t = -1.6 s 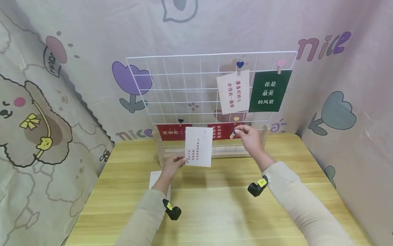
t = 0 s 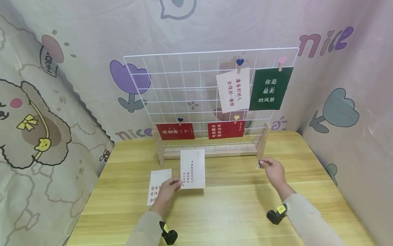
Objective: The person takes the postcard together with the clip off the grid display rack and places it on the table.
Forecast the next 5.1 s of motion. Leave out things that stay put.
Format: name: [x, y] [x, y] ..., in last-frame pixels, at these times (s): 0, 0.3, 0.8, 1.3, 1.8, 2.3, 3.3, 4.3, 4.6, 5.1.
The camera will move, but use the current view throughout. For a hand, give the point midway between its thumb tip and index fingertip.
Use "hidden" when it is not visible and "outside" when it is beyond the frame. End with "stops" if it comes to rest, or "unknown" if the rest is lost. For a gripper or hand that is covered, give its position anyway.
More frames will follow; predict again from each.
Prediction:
white postcard with small red text: [193, 169] [192, 172] [190, 175] [189, 177] [188, 180] [190, 182] [188, 183] [188, 187] stops
blue heart clip: [259, 164] [264, 167] [272, 172] [277, 176] [279, 179] [278, 177] [275, 177] stops
left hand: [177, 182] [177, 185] [175, 190] [174, 192] [173, 195] [173, 196] [169, 198] [167, 189] [168, 182] [169, 172]
right hand: [258, 162] [263, 165] [272, 170] [277, 175] [279, 180] [277, 179] [278, 179] [276, 165] [272, 159] [274, 147]

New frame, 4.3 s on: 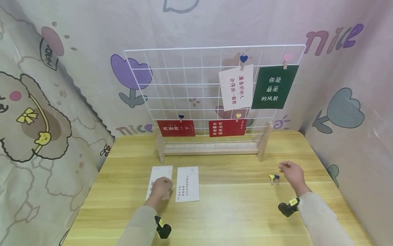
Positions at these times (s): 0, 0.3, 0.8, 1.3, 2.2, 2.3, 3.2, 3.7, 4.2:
left hand: [166, 186] [168, 179] [169, 169] [173, 159] [188, 147] [190, 146] [203, 134] [210, 124] [215, 117]
right hand: [277, 165] [274, 159] [276, 147] [271, 134] [261, 108] [261, 107] [262, 92] [260, 84] [256, 74]

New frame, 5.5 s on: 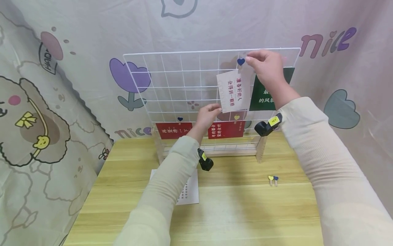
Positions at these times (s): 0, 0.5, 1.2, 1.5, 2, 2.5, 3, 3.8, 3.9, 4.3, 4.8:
white postcard with two lines of large red text: [234, 90] [234, 90] [233, 91] [233, 91] [231, 92] [231, 92] [231, 96] [230, 107] [230, 109] [231, 116] [228, 125]
blue heart clip: [241, 64] [240, 63] [240, 64] [240, 64] [241, 64] [245, 62] [247, 62] [247, 76] [247, 78] [248, 87] [254, 98]
left hand: [217, 106] [219, 105] [218, 105] [216, 104] [215, 104] [214, 104] [213, 108] [212, 118] [211, 120] [213, 127] [210, 136]
right hand: [243, 54] [237, 56] [237, 57] [237, 57] [239, 56] [244, 54] [247, 54] [247, 69] [247, 71] [249, 81] [254, 93]

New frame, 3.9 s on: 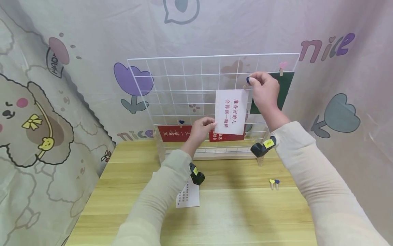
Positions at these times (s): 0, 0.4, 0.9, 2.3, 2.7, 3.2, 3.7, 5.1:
white postcard with two lines of large red text: [231, 112] [232, 119] [229, 128] [225, 158] [224, 166] [223, 173] [221, 179] [220, 186]
blue heart clip: [247, 82] [249, 91] [254, 101] [251, 143] [253, 153] [256, 163] [262, 171] [283, 187]
left hand: [213, 123] [214, 130] [212, 138] [210, 168] [210, 177] [208, 184] [207, 190] [207, 196]
right hand: [247, 75] [249, 85] [254, 96] [250, 140] [252, 151] [256, 162] [262, 169] [283, 186]

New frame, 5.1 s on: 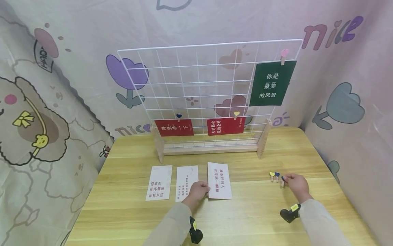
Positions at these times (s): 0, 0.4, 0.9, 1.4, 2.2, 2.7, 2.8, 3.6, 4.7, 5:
left hand: [206, 191] [205, 193] [204, 194] [201, 196] [202, 187] [203, 172] [204, 169] [209, 151] [225, 129] [230, 122]
right hand: [283, 180] [284, 181] [285, 182] [286, 182] [288, 174] [289, 158] [287, 154] [286, 126] [288, 91] [290, 81]

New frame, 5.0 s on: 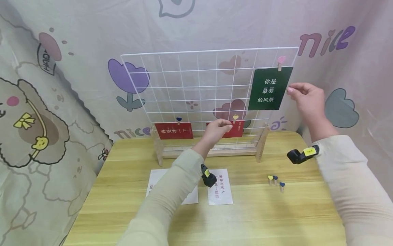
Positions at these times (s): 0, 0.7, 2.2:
left hand: [229, 126] [237, 112] [247, 107]
right hand: [287, 85] [291, 65] [280, 53]

